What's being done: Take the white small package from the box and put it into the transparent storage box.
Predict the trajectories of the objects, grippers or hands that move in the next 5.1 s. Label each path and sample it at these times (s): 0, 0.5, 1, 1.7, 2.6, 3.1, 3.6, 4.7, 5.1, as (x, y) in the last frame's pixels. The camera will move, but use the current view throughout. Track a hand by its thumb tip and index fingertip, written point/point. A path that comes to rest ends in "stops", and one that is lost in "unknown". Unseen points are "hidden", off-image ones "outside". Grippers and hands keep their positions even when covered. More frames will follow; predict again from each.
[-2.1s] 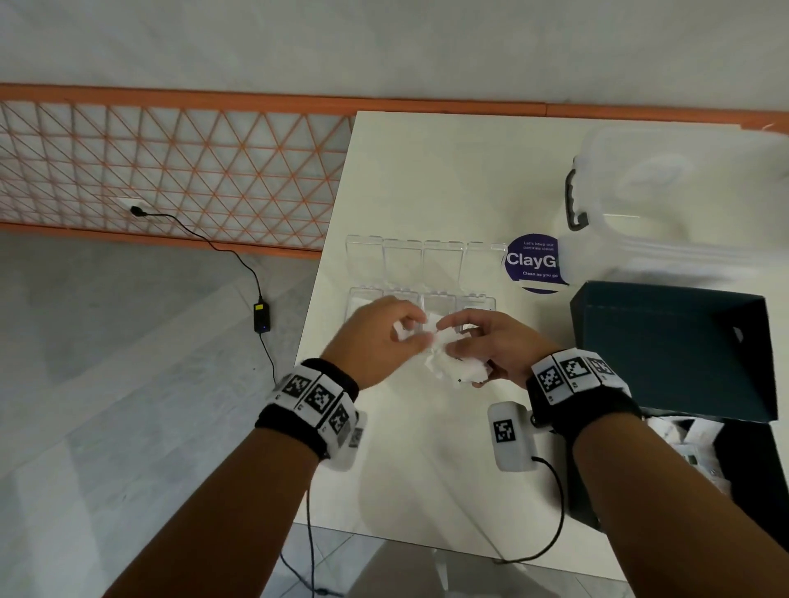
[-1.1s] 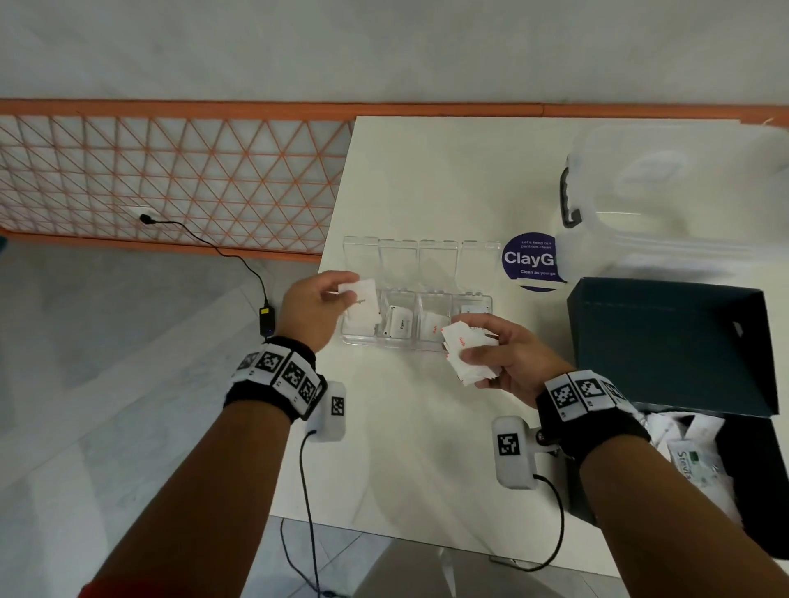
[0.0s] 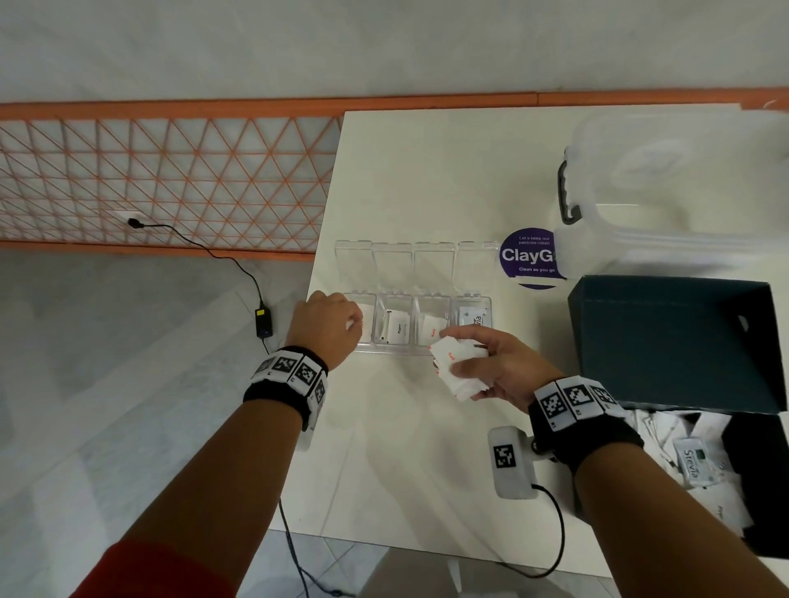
first bunch of white packets: (460, 366) (465, 361) (486, 369) (518, 358) (495, 364) (501, 366) (509, 371) (486, 369) (476, 349)
white packet with red print: hidden hidden (463, 354) (431, 319) (445, 336) hidden hidden hidden hidden
white packet with red print: hidden hidden hidden hidden (486, 364) (439, 323) (432, 327) stops
small white packet: hidden hidden hidden hidden hidden hidden hidden (467, 379) (431, 371)
left hand: (358, 317)/(358, 316) (358, 319)/(360, 316) (460, 348)/(464, 332) (408, 321)/(428, 316) (472, 334)/(466, 327) (433, 327)/(436, 315) (424, 321)/(427, 309) (469, 363)/(480, 327) (423, 363)/(434, 352)
right hand: (450, 371)/(439, 336) (461, 370)/(444, 344) (477, 374)/(465, 350) (504, 359)/(494, 337) (496, 371)/(480, 342) (509, 369)/(481, 342) (509, 374)/(487, 348) (476, 379)/(474, 349) (452, 373)/(457, 348)

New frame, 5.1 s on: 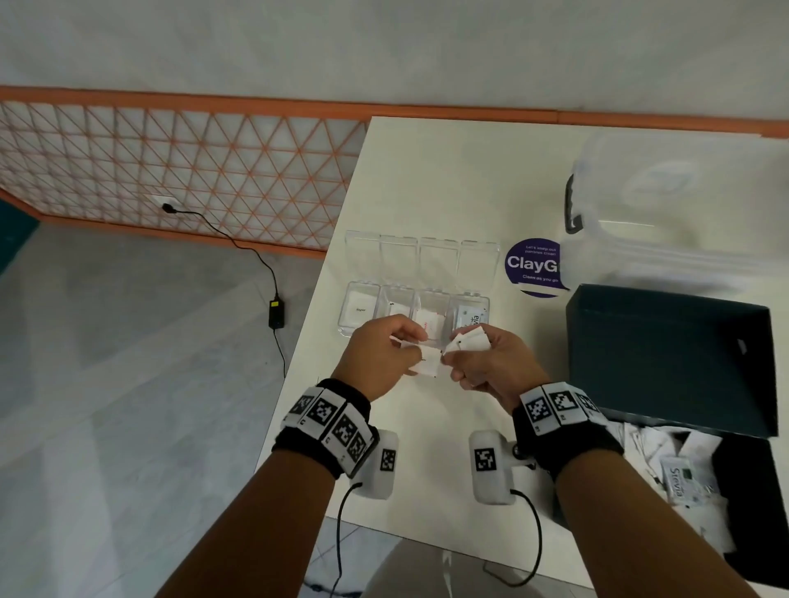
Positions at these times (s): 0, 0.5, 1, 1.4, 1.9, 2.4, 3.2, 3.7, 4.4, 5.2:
first bunch of white packets: (469, 343) (469, 342) (467, 341) (458, 339) (468, 341) (458, 347) (467, 344) (463, 334) (498, 358) (492, 347)
small white packet: (423, 359) (383, 305) hidden hidden hidden hidden hidden hidden hidden hidden
white packet with black print: hidden hidden hidden hidden (441, 340) (421, 329) (400, 322) stops
white packet with red print: hidden hidden hidden hidden hidden hidden hidden (443, 340) (426, 308) (433, 325)
left hand: (416, 350)/(427, 341) (370, 313)/(378, 307) (386, 312)/(398, 316) (414, 315)/(416, 321) (432, 343)/(432, 321) (408, 322)/(418, 314) (396, 313)/(402, 310) (427, 320)/(427, 321) (414, 299)/(417, 291) (438, 301)/(438, 302)
right hand: (443, 363)/(450, 340) (455, 342)/(450, 328) (463, 332)/(447, 324) (445, 339)/(450, 326) (443, 364)/(449, 335) (446, 354)/(454, 339) (456, 351)/(461, 333) (449, 347)/(458, 330) (497, 351)/(479, 342) (494, 353)/(480, 330)

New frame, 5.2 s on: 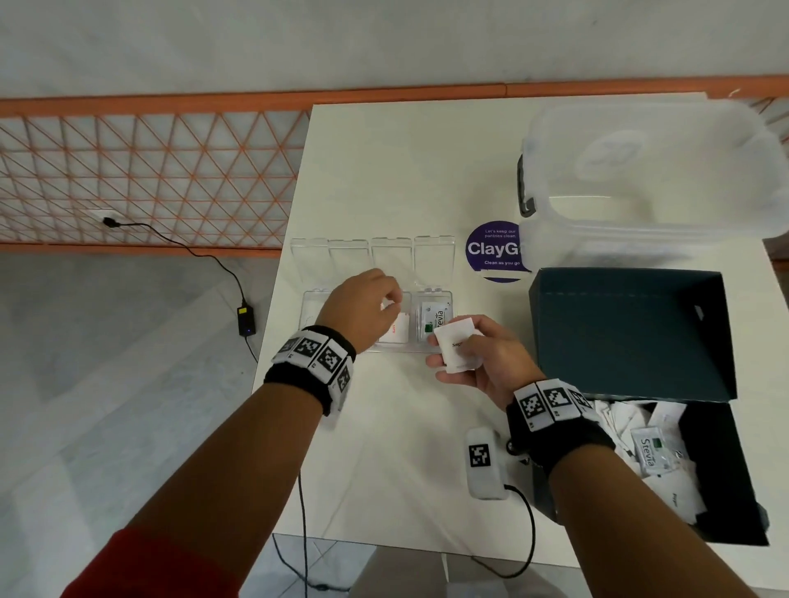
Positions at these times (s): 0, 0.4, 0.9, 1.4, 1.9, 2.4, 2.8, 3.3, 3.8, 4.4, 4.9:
white pepper packet: hidden (420, 338) (308, 315) (323, 322) stops
left hand: (397, 302)/(398, 303) (401, 330)/(406, 319) (295, 298)/(303, 290) (322, 306)/(320, 306) (318, 316)/(318, 320) (556, 448)/(549, 406) (583, 504)/(557, 418) (587, 498)/(560, 421) (586, 496)/(562, 419) (586, 497)/(562, 419) (580, 487)/(564, 418)
right hand: (460, 350)/(444, 328) (420, 363)/(425, 351) (422, 376)/(423, 363) (416, 375)/(414, 363) (517, 363)/(516, 357) (618, 432)/(605, 426) (614, 476)/(628, 457) (570, 465)/(585, 479) (558, 481)/(551, 444) (563, 494)/(555, 462) (626, 467)/(612, 442)

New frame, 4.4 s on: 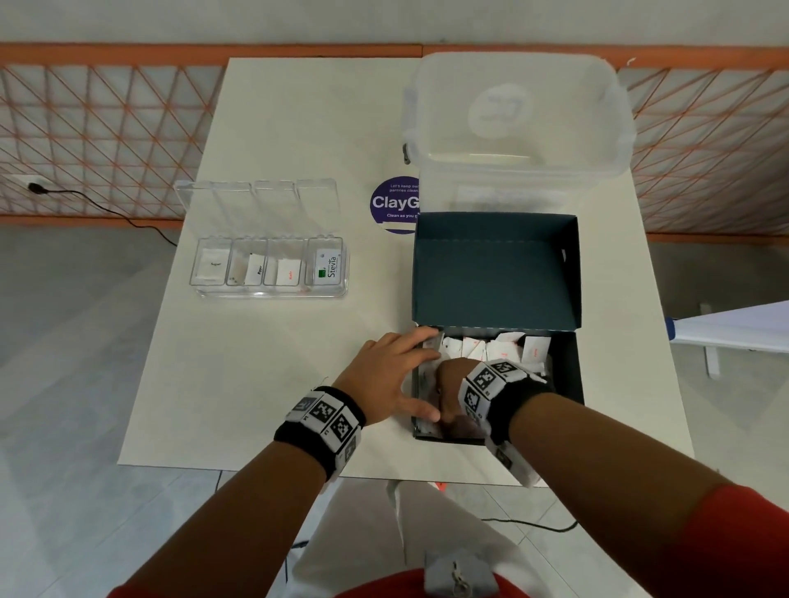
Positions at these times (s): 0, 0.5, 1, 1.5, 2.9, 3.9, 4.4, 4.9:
second bunch of white packets: hidden hidden (454, 384) (483, 360) (340, 295) (338, 286) (313, 286) (310, 299)
white packet with black print: hidden hidden hidden hidden hidden hidden (282, 277) (234, 252)
left hand: (443, 413)/(438, 352) (441, 407)/(440, 351) (437, 407)/(435, 358) (451, 399)/(443, 338) (259, 260)/(258, 250) (294, 256)/(286, 254) (277, 276)/(282, 258) (227, 255)/(220, 257)
right hand: (437, 419)/(439, 395) (487, 390)/(485, 373) (433, 360)/(447, 363) (494, 363)/(494, 345) (330, 296)/(328, 277) (330, 286)/(327, 262) (306, 290)/(302, 263) (303, 300)/(300, 281)

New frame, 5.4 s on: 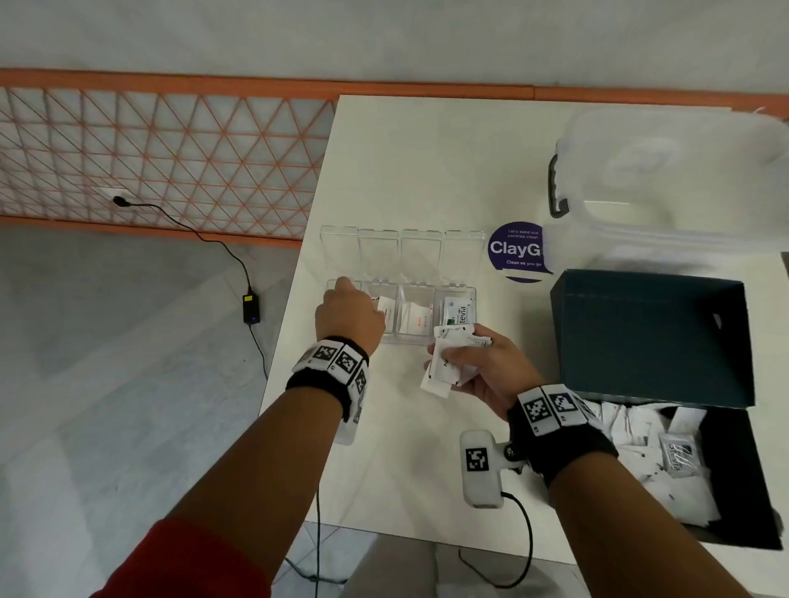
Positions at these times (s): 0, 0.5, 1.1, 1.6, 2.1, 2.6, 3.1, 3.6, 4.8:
second bunch of white packets: (452, 358) (449, 350) (451, 347) (463, 341) (461, 337) (451, 333) (446, 334) (454, 335) (445, 321)
white packet with black print: hidden hidden (424, 335) (380, 310) (387, 316) hidden hidden hidden hidden
white packet with black print: hidden hidden hidden hidden hidden hidden (430, 328) (374, 301) hidden
left hand: (375, 306)/(361, 310) (449, 344)/(432, 324) (421, 337)/(412, 321) (369, 299)/(371, 295) (371, 307)/(373, 311) (446, 331)/(432, 313) (432, 331)/(422, 315) (370, 296)/(374, 291) (447, 341)/(443, 302)
right hand: (445, 358)/(438, 335) (446, 347)/(437, 327) (439, 342)/(435, 322) (455, 333)/(448, 319) (453, 329)/(447, 314) (437, 326)/(434, 310) (442, 325)/(434, 311) (446, 328)/(441, 316) (432, 327)/(433, 309)

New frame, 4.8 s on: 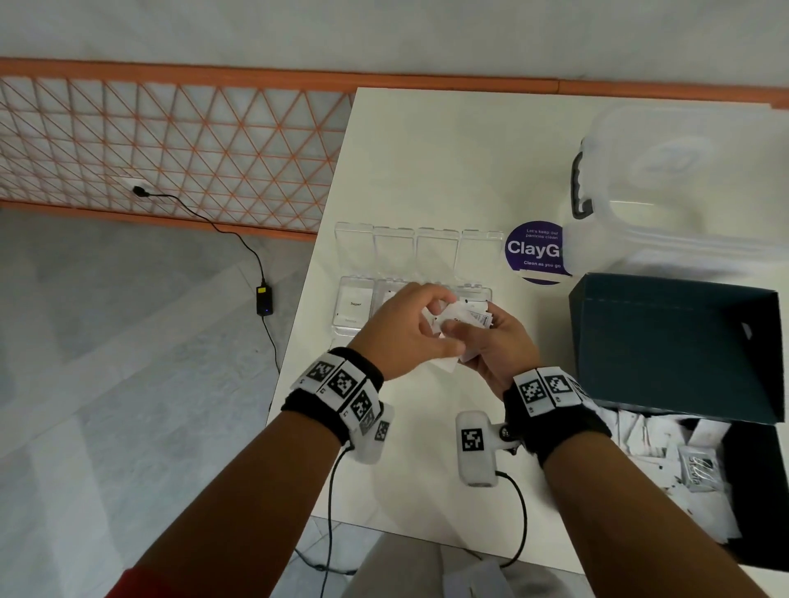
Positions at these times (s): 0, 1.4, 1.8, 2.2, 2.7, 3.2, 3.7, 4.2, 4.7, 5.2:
second bunch of white packets: (460, 323) (464, 340) (460, 341) (460, 343) (486, 362) (514, 372) (507, 364) (498, 366) (463, 366) (457, 368)
white Stevia packet: hidden (466, 319) (462, 321) (447, 318) (449, 302) (475, 319) stops
white packet with black print: hidden hidden hidden hidden hidden hidden hidden hidden (441, 346) (386, 296)
left hand: (461, 344)/(458, 304) (384, 296)/(390, 295) (386, 297)/(395, 286) (451, 341)/(448, 309) (450, 309)/(444, 296) (463, 319)/(473, 309) (471, 334)/(475, 323) (459, 320)/(472, 309) (436, 337)/(451, 324) (376, 298)/(369, 288)
right hand: (447, 328)/(447, 310) (460, 331)/(454, 315) (455, 332)/(452, 317) (451, 330)/(451, 316) (479, 356)/(481, 340) (506, 367)/(505, 350) (496, 358)/(499, 342) (489, 361)/(490, 345) (451, 364)/(452, 341) (442, 362)/(445, 346)

